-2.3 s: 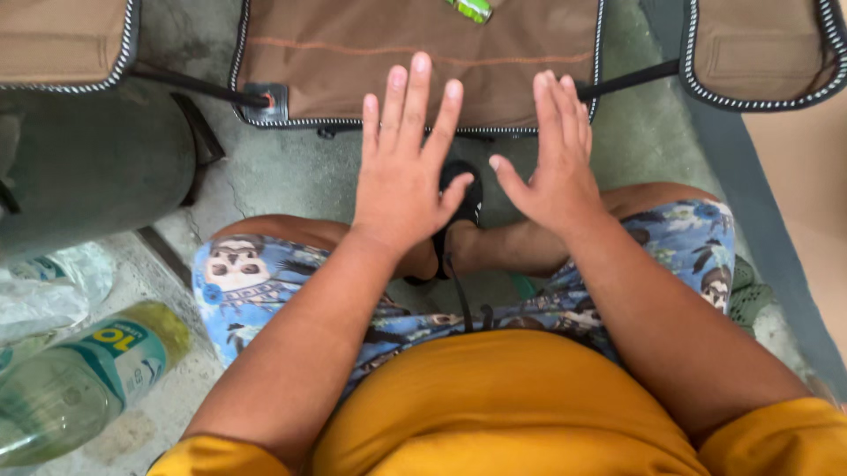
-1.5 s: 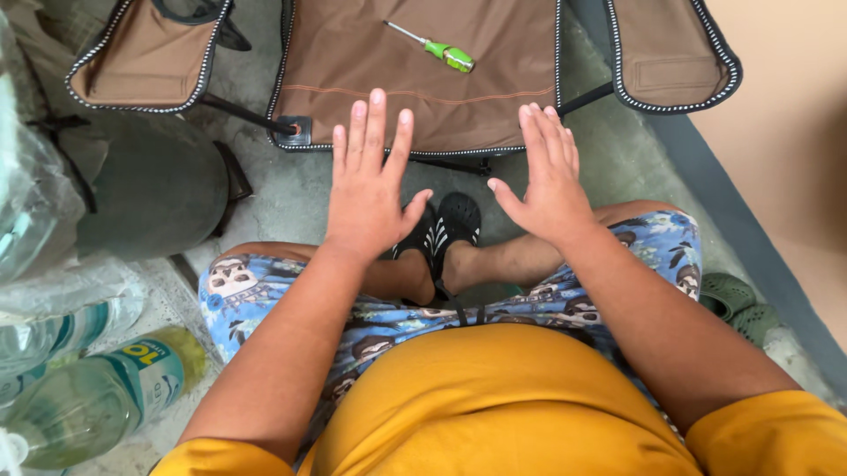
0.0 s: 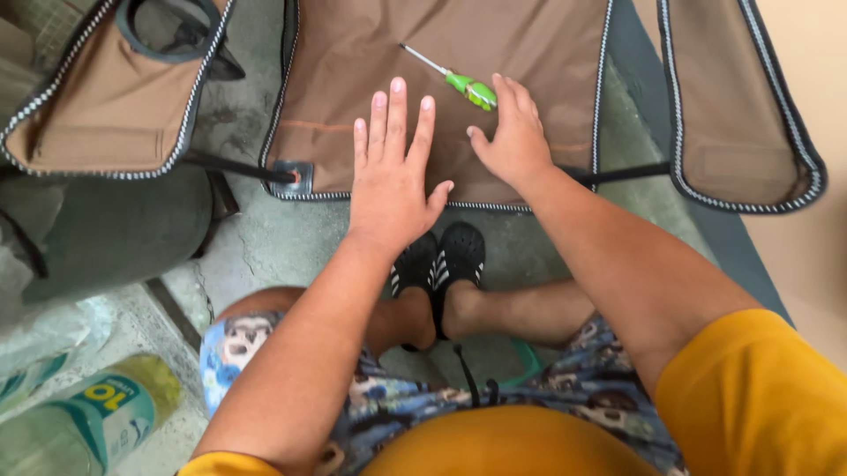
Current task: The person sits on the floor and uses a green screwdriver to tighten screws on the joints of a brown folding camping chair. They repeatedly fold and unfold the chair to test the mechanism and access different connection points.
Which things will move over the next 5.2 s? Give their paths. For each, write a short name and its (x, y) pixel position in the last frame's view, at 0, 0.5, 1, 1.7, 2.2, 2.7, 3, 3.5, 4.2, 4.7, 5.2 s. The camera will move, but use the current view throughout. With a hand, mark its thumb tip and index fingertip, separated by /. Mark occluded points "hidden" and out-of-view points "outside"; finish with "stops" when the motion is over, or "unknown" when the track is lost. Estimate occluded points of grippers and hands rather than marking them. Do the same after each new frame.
green screwdriver: (458, 82) (445, 87) (536, 160) (682, 233) (722, 201) (633, 253) (660, 311) (742, 346) hidden hidden hidden
brown folding camping chair: (443, 66) (443, 66) (443, 66) (467, 47) (485, 38) (481, 27) (490, 70) stops
left hand: (446, 191)/(425, 99) (454, 184)/(432, 91) (457, 185)/(425, 92) (303, 118)/(312, 142) (305, 139)/(308, 148) (325, 139)/(315, 146) (420, 202)/(399, 181) (544, 257)/(536, 189) (681, 326)/(721, 274) (691, 306)/(734, 262) (502, 251)/(492, 196)
right hand: (474, 134)/(499, 75) (468, 131)/(481, 114) (595, 167)/(578, 160) (658, 160)/(671, 149) (708, 122)/(694, 125) (645, 184)/(632, 195) (627, 195)/(622, 198) (647, 254)/(663, 239) (573, 302)/(584, 291) (590, 302)/(593, 299) (786, 191)/(761, 165)

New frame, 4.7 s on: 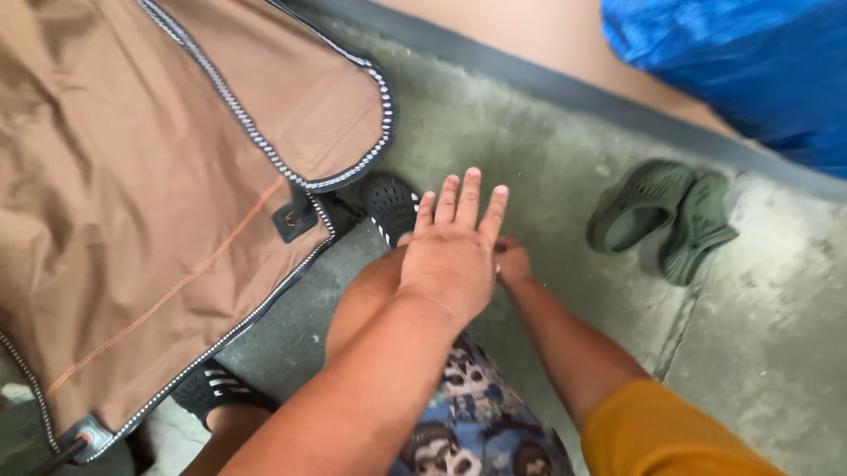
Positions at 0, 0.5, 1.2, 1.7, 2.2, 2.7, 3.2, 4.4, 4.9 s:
brown folding camping chair: (132, 212) (132, 212) (38, 175) outside outside outside (1, 150) outside outside
left hand: (492, 256)/(501, 180) (177, 435)/(125, 385) outside outside outside outside outside outside outside
right hand: (483, 243)/(489, 234) (389, 153)/(395, 103) (394, 46)/(356, 66) outside outside outside/(275, 7) outside/(245, 2) outside (195, 74)/(201, 45)

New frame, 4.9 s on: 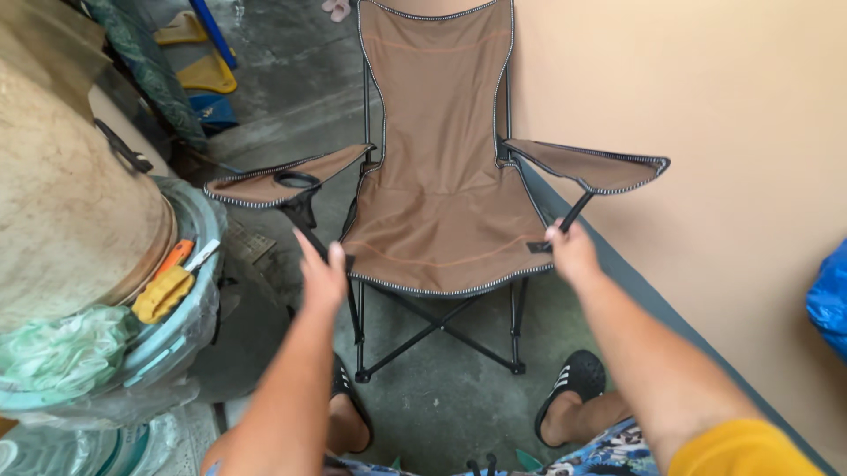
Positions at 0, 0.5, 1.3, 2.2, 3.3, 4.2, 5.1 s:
brown folding camping chair: (441, 205) (459, 219) (453, 211) (428, 215) (445, 204) (445, 213) (428, 199)
left hand: (338, 245)/(293, 227) (370, 328)/(348, 312) (471, 340)/(489, 313) (300, 291)/(303, 284) (303, 185)/(301, 185) (311, 232)/(303, 229) (442, 308)/(414, 267)
right hand: (553, 229)/(558, 222) (662, 273)/(622, 264) (540, 328)/(540, 311) (556, 182)/(553, 199) (565, 151)/(566, 162) (599, 164)/(607, 153) (520, 202)/(495, 218)

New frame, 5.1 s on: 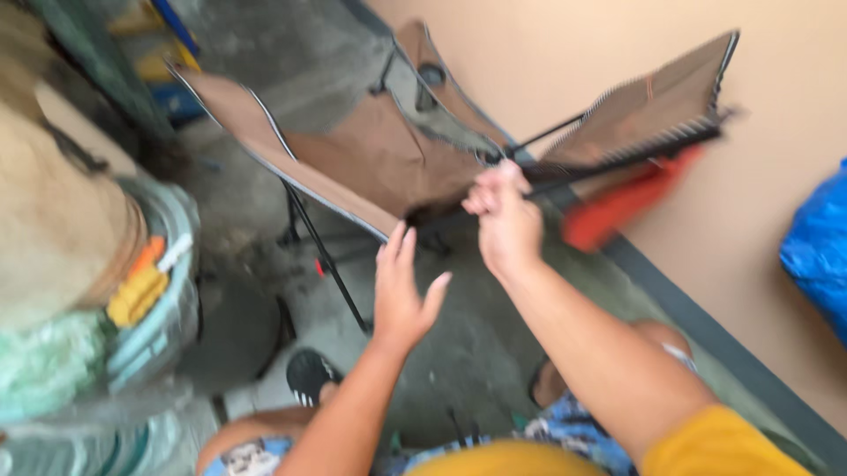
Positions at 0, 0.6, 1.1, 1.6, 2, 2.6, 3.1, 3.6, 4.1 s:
brown folding camping chair: (417, 172) (374, 200) (386, 198) (427, 183) (435, 192) (429, 212) (429, 163) (394, 141) (408, 126)
left hand: (439, 282)/(408, 243) (361, 279)/(346, 264) (324, 260)/(328, 249) (357, 258)/(364, 250) (424, 288)/(420, 294) (369, 314)/(411, 306) (359, 267)/(366, 269) (277, 209)/(285, 194) (265, 102)/(261, 80)
right hand: (511, 167)/(487, 186) (597, 114)/(583, 107) (594, 113)/(590, 118) (591, 194)/(589, 178) (550, 270)/(539, 265) (681, 273)/(588, 293) (608, 230)/(600, 239) (559, 144)/(541, 146) (546, 69)/(547, 43)

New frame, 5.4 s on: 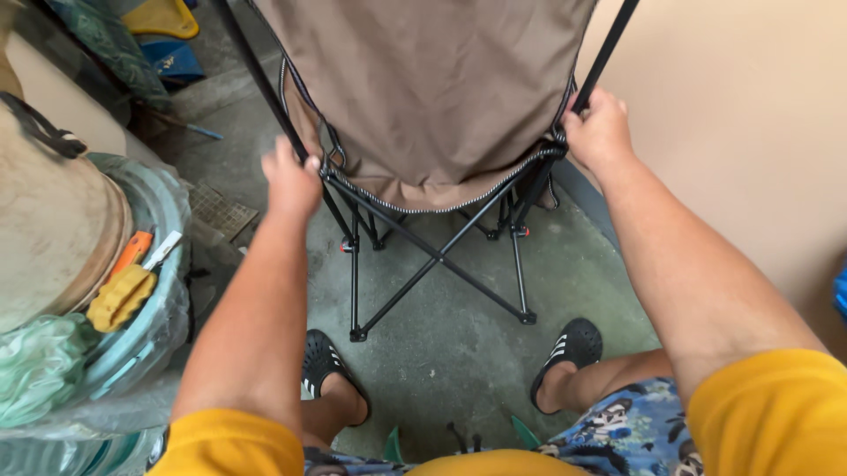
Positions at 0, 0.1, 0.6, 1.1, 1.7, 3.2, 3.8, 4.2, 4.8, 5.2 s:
brown folding camping chair: (434, 126) (434, 128) (425, 124) (437, 209) (445, 196) (376, 191) (409, 156) (412, 176) (399, 147) (415, 166)
left hand: (314, 156)/(304, 142) (317, 172)/(309, 164) (303, 182)/(298, 171) (291, 245)/(293, 229) (286, 202)/(272, 198) (417, 266)/(417, 258) (362, 254)/(329, 243) (446, 303)/(434, 293) (425, 272)/(428, 267) (296, 274)/(313, 269)
right hand: (569, 116)/(572, 109) (571, 130)/(570, 113) (564, 137)/(570, 108) (532, 247)/(537, 232) (547, 287)/(544, 282) (617, 94)/(627, 85) (511, 344)/(514, 321) (523, 245)/(521, 234) (537, 88)/(541, 84) (570, 188)/(561, 203)

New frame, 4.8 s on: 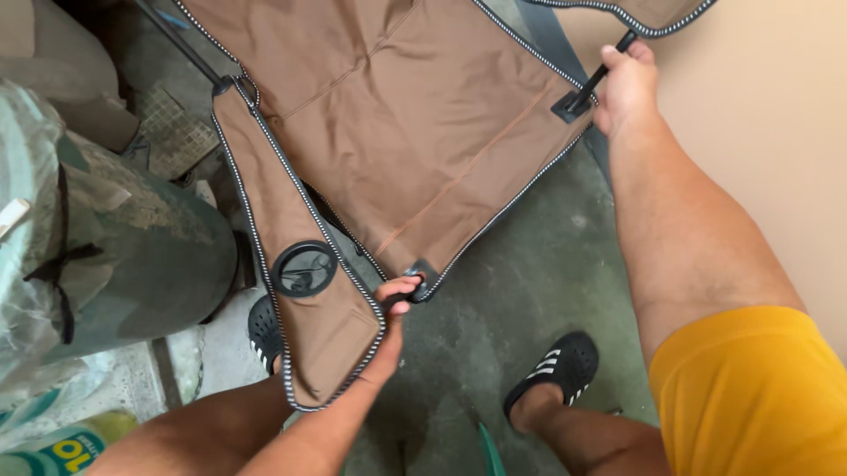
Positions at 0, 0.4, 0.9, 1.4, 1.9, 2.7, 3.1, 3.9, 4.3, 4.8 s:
brown folding camping chair: (397, 112) (413, 149) (475, 211) (478, 228) (479, 235) (520, 210) (516, 220) (481, 222) (455, 248) (472, 230)
left hand: (404, 301)/(409, 291) (234, 272)/(262, 261) (281, 288)/(296, 293) (267, 301)/(281, 290) (296, 262)/(302, 248) (493, 278)/(490, 247) (482, 290)/(481, 265) (346, 255)/(338, 240) (280, 334)/(281, 327) (309, 350)/(305, 349)
right hand: (611, 47)/(618, 40) (623, 212)/(605, 228) (666, 326)/(643, 316) (642, 337)/(628, 324) (655, 273)/(639, 279) (509, 268)/(511, 245) (500, 275)/(500, 256) (577, 255)/(593, 250) (611, 310)/(624, 308) (600, 349)/(628, 335)

